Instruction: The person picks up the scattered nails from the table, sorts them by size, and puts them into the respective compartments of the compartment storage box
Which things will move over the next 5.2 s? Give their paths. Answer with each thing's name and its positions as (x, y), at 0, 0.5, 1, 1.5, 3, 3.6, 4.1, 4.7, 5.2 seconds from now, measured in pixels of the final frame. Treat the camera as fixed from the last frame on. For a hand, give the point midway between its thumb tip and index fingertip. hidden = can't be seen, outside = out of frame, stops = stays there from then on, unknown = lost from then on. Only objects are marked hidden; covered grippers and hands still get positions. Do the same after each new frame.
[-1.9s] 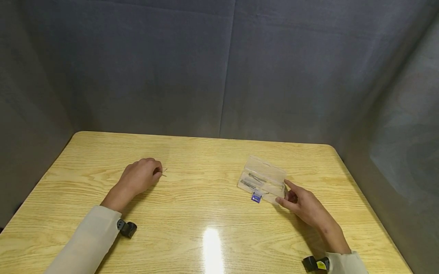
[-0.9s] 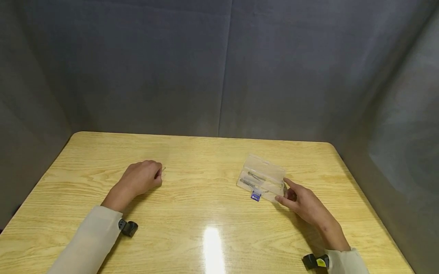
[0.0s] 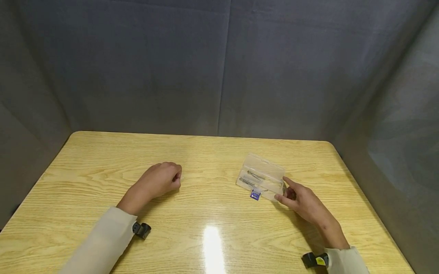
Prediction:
left hand: (179, 178) (201, 180) (224, 178) (240, 180) (249, 180) (229, 180) (207, 177) (180, 170) (168, 166)

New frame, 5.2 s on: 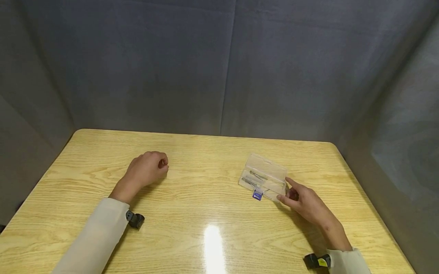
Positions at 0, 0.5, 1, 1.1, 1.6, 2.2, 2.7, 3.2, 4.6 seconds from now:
left hand: (170, 165) (167, 167) (165, 168) (165, 169) (166, 170) (165, 169) (164, 168) (164, 170) (182, 171)

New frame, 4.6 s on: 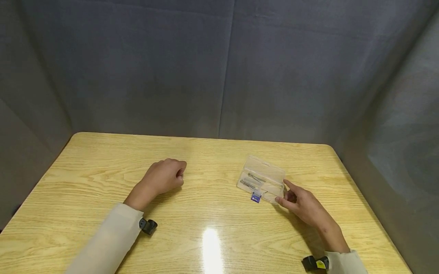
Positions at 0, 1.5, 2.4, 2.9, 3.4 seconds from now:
left hand: (180, 174) (235, 175) (259, 181) (265, 183) (258, 183)

